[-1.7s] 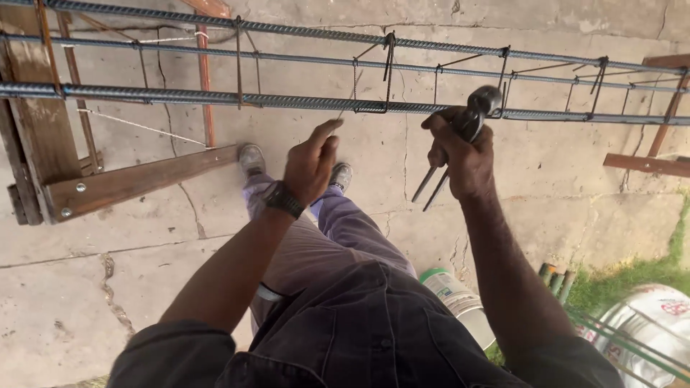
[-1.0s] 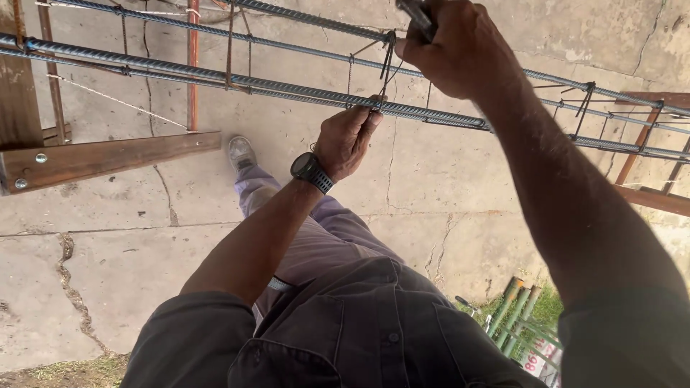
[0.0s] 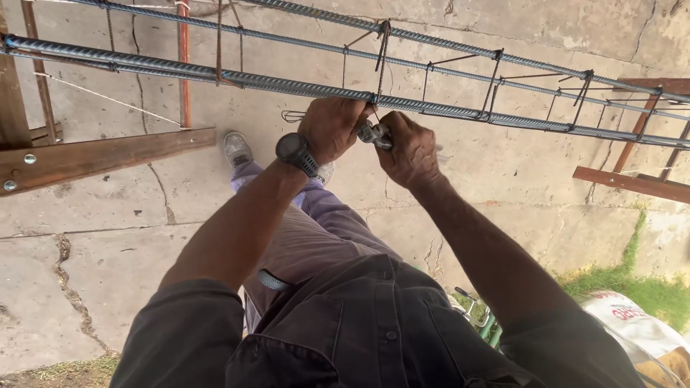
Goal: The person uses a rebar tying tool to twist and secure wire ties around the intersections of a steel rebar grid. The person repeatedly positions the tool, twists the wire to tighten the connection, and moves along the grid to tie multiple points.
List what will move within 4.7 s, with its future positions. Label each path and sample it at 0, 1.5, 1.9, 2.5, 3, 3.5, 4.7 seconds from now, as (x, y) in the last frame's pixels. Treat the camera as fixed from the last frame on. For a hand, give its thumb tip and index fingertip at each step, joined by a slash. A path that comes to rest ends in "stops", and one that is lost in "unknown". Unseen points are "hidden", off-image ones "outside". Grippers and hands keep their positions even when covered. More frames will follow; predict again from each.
long steel tying pincers: (382, 138) (428, 115) (428, 124) (387, 142) (417, 110) (388, 81) (456, 172)
folded bundle of tie wire: (307, 116) (353, 113) (371, 151) (448, 40) (450, 93) hidden (388, 154)
left hand: (372, 111)/(365, 106) (373, 117)/(372, 99) (393, 116)/(401, 122) (423, 73)/(398, 57) (427, 95)/(422, 64) unknown
right hand: (377, 134)/(382, 131) (411, 91)/(422, 95) (401, 127)/(396, 110) (379, 135)/(387, 92) (384, 89)/(380, 98) (376, 87)/(392, 96) (439, 185)/(443, 183)

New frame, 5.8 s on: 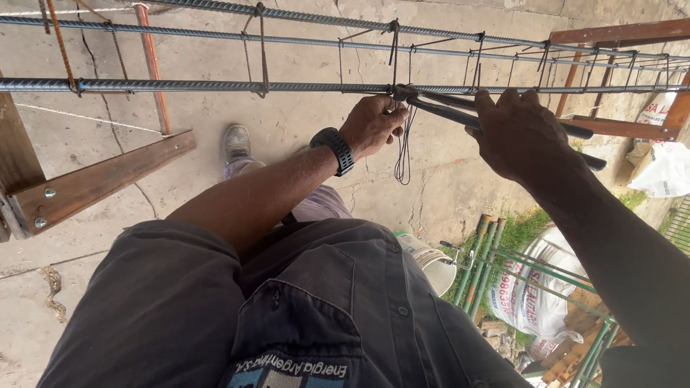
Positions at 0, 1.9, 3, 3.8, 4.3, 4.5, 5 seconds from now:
long steel tying pincers: (491, 121) (488, 14) (492, 114) (471, 151) (452, 174) (441, 215) (442, 223)
folded bundle of tie wire: (404, 143) hidden hidden (451, 144) (454, 149) (455, 151) (459, 157)
left hand: (409, 110)/(405, 117) (491, 42)/(470, 30) (486, 117)/(491, 108) (450, 146)/(469, 131) (419, 167)/(429, 164) (430, 214)/(421, 196) (496, 121)/(468, 147)
right hand: (471, 128)/(483, 98) (529, 80)/(564, 73) (549, 147)/(554, 147) (478, 207)/(498, 213) (470, 213)/(467, 219) (459, 251)/(437, 244) (446, 266)/(441, 257)

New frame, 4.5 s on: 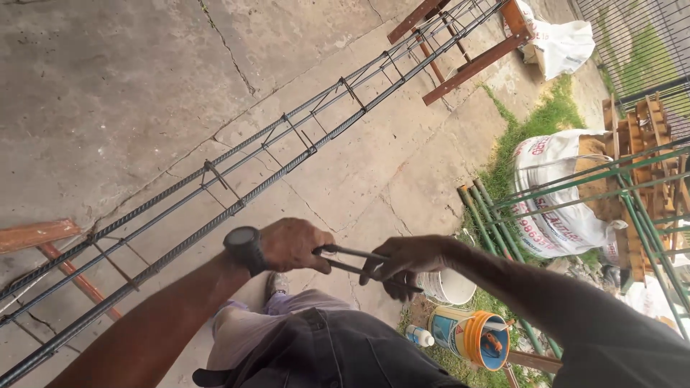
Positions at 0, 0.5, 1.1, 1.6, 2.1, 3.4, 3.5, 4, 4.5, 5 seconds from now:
long steel tying pincers: (345, 260) (375, 252) (370, 228) (365, 227) (356, 227) (365, 242) (365, 259) (317, 275) (241, 241) (164, 246)
folded bundle of tie wire: (310, 213) (309, 219) (326, 191) (311, 222) (305, 237) (312, 323) (312, 334) (267, 359) (129, 330) (133, 300)
left hand: (334, 268)/(323, 257) (312, 178)/(312, 205) (336, 171)/(331, 192) (317, 211)/(316, 208) (314, 235)/(307, 223) (314, 323)/(322, 336) (314, 340)/(321, 346) (270, 364)/(281, 357) (131, 337)/(132, 318) (135, 290)/(138, 274)
right hand: (373, 279)/(365, 281) (402, 284)/(397, 278) (351, 223)/(346, 232) (350, 237)/(340, 236) (340, 239)/(333, 236) (357, 265)/(355, 269) (358, 277)/(360, 279) (315, 299)/(307, 302) (212, 251)/(207, 252) (127, 248)/(124, 256)

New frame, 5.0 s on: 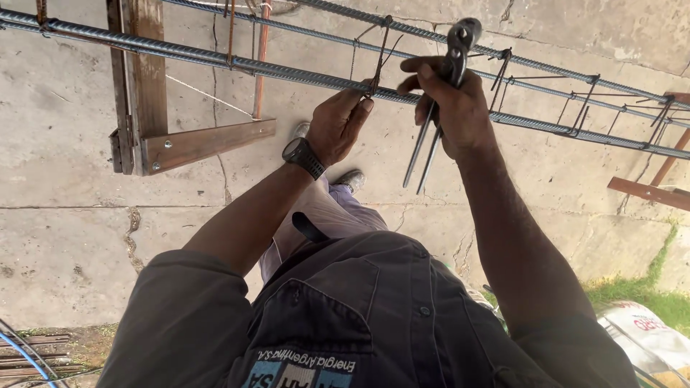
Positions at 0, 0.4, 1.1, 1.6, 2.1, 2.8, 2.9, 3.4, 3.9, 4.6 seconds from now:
long steel tying pincers: (442, 97) (424, 82) (397, 115) (425, 119) (403, 119) (399, 118) (396, 118) (398, 111) (398, 122) (457, 167)
folded bundle of tie wire: (354, 106) (345, 106) (301, 117) (299, 113) (299, 118) (304, 84) (304, 85) (349, 114) (368, 124) (362, 161)
left hand: (367, 102)/(373, 90) (372, 99)/(372, 79) (374, 107)/(370, 86) (373, 95)/(369, 94) (373, 92)/(364, 100) (371, 97)/(376, 73) (373, 99)/(376, 73) (351, 122)/(357, 120) (372, 129)/(367, 140) (385, 130)/(386, 145)
right hand: (422, 69)/(407, 71) (406, 50)/(387, 61) (380, 109)/(391, 113) (394, 100)/(391, 93) (400, 78)/(388, 73) (378, 92)/(376, 87) (372, 95)/(373, 90) (369, 94)/(386, 101) (370, 99)/(385, 104) (424, 195)/(409, 198)

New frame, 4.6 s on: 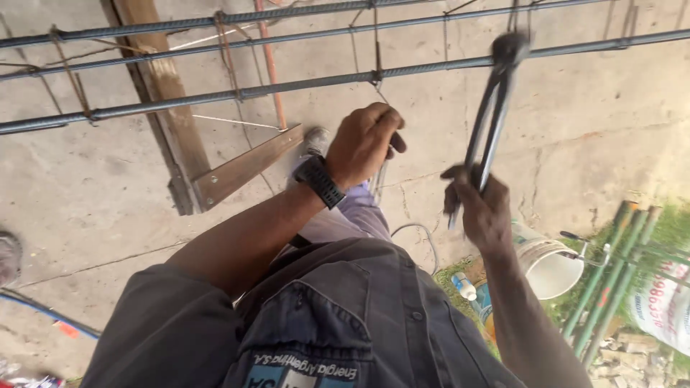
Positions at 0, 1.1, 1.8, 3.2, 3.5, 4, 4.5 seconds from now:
long steel tying pincers: (485, 129) (398, 167) (392, 175) (416, 199) (419, 225) (395, 216) (388, 193)
folded bundle of tie wire: (385, 151) (384, 157) (372, 159) (388, 158) (390, 149) (366, 109) (375, 107)
left hand: (399, 114)/(405, 128) (403, 108)/(403, 129) (403, 111)/(398, 135) (405, 140)/(379, 130) (397, 106)/(388, 127) (382, 81)/(385, 92) (381, 81)/(371, 78)
right hand: (457, 168)/(443, 173) (413, 194)/(383, 178) (390, 214)/(382, 222) (410, 220)/(405, 220) (417, 244)/(410, 238) (403, 237)/(385, 216) (405, 212)/(368, 187)

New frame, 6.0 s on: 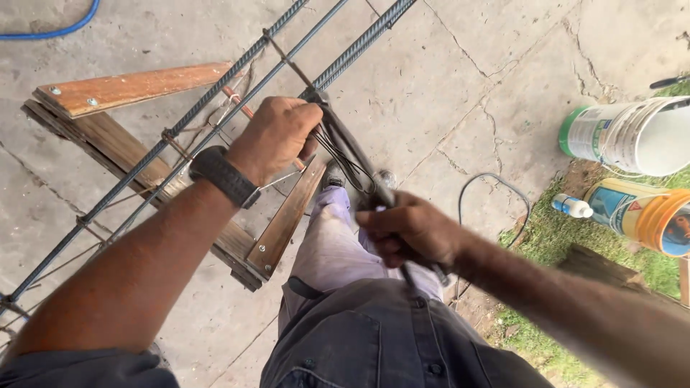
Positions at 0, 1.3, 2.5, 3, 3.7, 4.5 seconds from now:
long steel tying pincers: (372, 189) (366, 135) (384, 136) (364, 159) (365, 160) (407, 162)
folded bundle of tie wire: (336, 151) (353, 139) hidden (367, 177) hidden hidden
left hand: (321, 118)/(313, 143) (374, 110)/(345, 115) (396, 92)/(378, 114) (368, 123)/(366, 138) (349, 115)/(357, 146) (389, 118)/(397, 140)
right hand: (358, 218)/(374, 227) (383, 169)/(387, 157) (411, 177)/(413, 163) (380, 231)/(394, 225) (388, 224)/(391, 226) (420, 203)/(414, 190)

